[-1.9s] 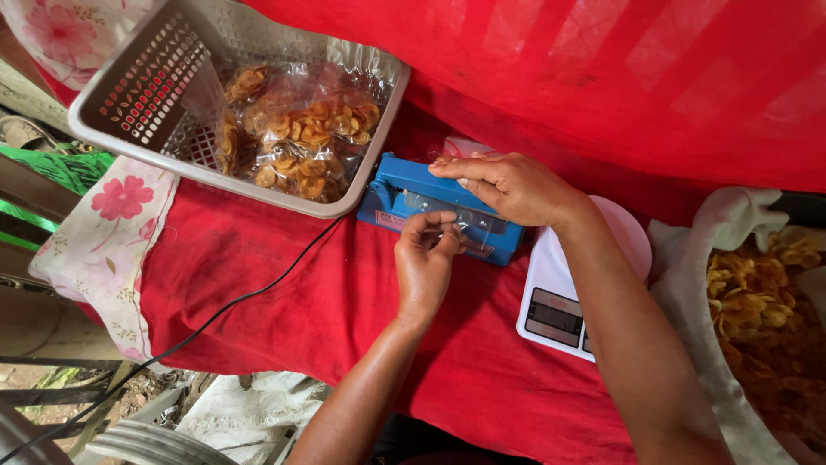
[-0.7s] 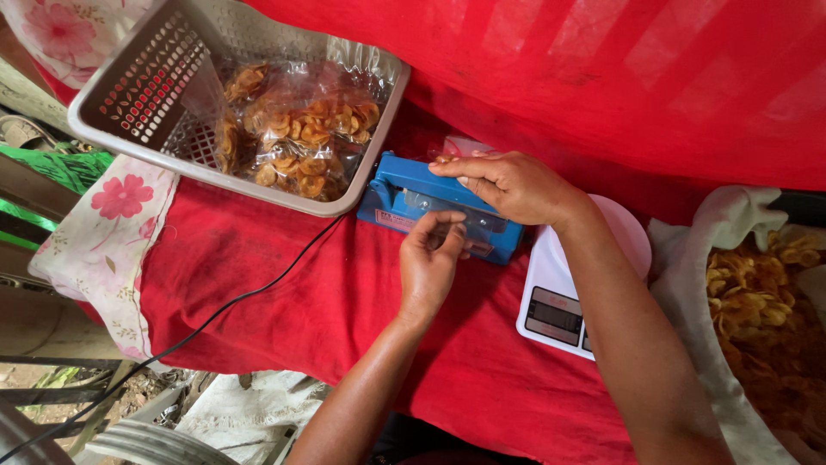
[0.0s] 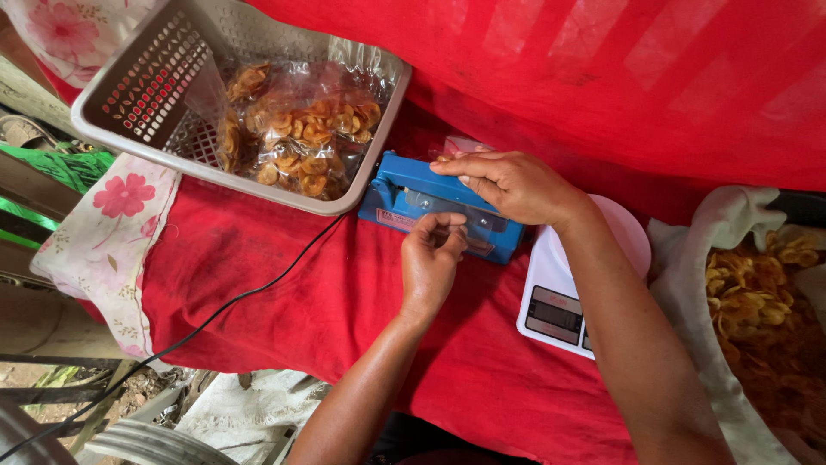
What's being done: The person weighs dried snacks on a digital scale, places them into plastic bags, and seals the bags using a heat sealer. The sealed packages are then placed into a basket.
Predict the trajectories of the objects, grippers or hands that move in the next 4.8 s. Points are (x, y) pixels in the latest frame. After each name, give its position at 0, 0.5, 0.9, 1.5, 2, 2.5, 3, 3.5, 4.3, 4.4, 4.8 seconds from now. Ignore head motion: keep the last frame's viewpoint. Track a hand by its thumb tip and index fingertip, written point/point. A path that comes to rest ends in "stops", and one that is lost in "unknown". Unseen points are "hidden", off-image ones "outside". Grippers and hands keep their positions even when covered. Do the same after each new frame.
clear plastic bag of banana chips: (458, 205) (458, 204) (460, 196) (469, 189) (466, 141) (461, 146) (454, 196) (450, 205) stops
right hand: (463, 182)/(436, 168) (458, 175)/(441, 148) (455, 179)/(444, 149) (487, 168)/(483, 175) (497, 136)/(489, 117) (495, 145)/(481, 133) (532, 116)/(523, 108) (449, 176)/(424, 156) (468, 188)/(443, 168) stops

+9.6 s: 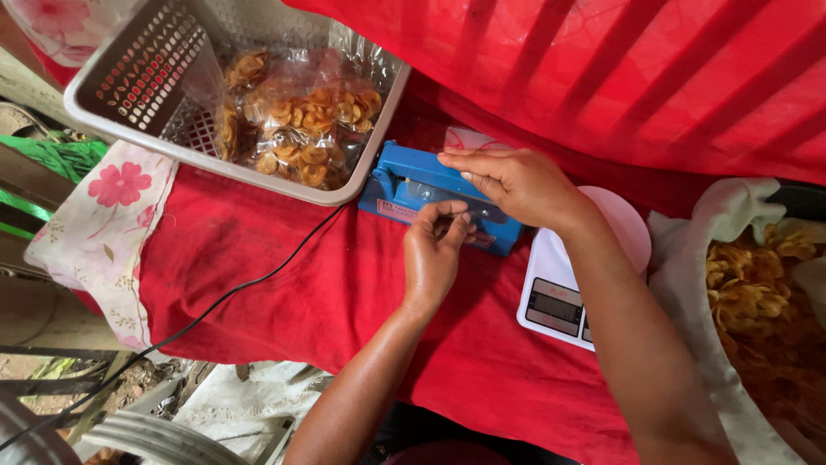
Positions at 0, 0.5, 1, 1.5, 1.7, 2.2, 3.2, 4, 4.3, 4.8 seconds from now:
clear plastic bag of banana chips: (456, 195) (463, 188) (526, 193) (699, 126) (669, 151) (649, 170) (627, 175) (650, 168) (655, 183) (633, 189)
left hand: (464, 215)/(464, 208) (464, 214)/(463, 207) (537, 199)/(540, 186) (670, 179)/(670, 108) (676, 177)/(629, 112) (643, 182)/(634, 164) (619, 176)/(615, 177) (629, 183)/(624, 181) (632, 191)/(632, 178) (609, 175)/(614, 174)
right hand: (465, 178)/(444, 159) (572, 101)/(571, 74) (587, 205)/(562, 149) (677, 168)/(682, 151) (667, 182)/(679, 145) (649, 171)/(643, 165) (665, 168)/(637, 168) (655, 174)/(658, 163) (645, 185)/(659, 171) (649, 187)/(651, 172)

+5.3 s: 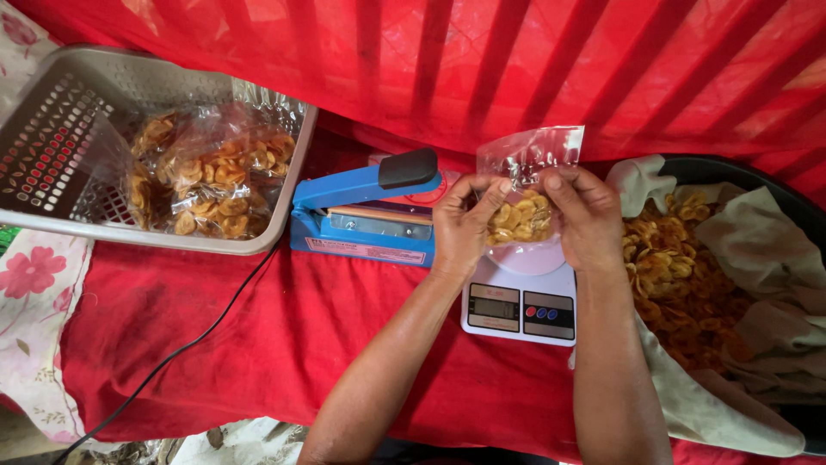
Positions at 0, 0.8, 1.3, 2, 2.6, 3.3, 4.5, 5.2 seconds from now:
blue heat sealer: (366, 214) (366, 214) (366, 214) (366, 214) (366, 214) (366, 214) (353, 226) (354, 225)
clear plastic bag of banana chips: (524, 196) (515, 193) (514, 187) (514, 184) (394, 213) (377, 215) (372, 222) (365, 181)
left hand: (504, 187)/(504, 187) (506, 190)/(508, 180) (486, 178)/(495, 173) (495, 206)/(485, 198) (397, 260)/(402, 254) (386, 255)/(390, 244) (386, 253)/(387, 240) (384, 252)/(385, 238)
right hand: (550, 182)/(549, 178) (522, 190)/(526, 177) (533, 176)/(526, 173) (548, 168)/(542, 159) (381, 165)/(371, 163) (370, 127)/(366, 122) (374, 203)/(341, 192) (381, 214)/(352, 203)

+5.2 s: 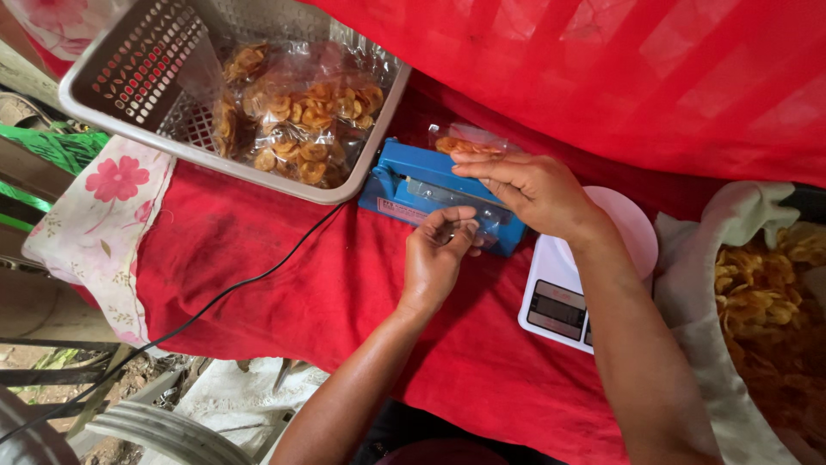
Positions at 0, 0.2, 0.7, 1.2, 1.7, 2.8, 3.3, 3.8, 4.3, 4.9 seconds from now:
blue heat sealer: (443, 192) (442, 192) (440, 194) (440, 193) (440, 191) (442, 190) (445, 191) (446, 191) (449, 192) (463, 184)
clear plastic bag of banana chips: (467, 149) (467, 147) (466, 148) (466, 148) (466, 148) (466, 146) (469, 146) (470, 146) (467, 195) (596, 199)
left hand: (470, 225)/(473, 212) (470, 224)/(472, 212) (470, 224)/(471, 212) (468, 222)/(472, 212) (467, 222)/(471, 211) (471, 221)/(474, 212) (471, 222)/(474, 213) (471, 222)/(475, 211) (471, 223)/(475, 211) (636, 223)/(650, 165)
right hand: (484, 185)/(459, 169) (482, 188)/(459, 169) (480, 185)/(459, 171) (480, 185)/(458, 169) (478, 184)/(458, 169) (481, 183)/(461, 167) (482, 182)/(461, 168) (482, 182)/(460, 166) (489, 170)/(466, 151) (590, 203)/(593, 179)

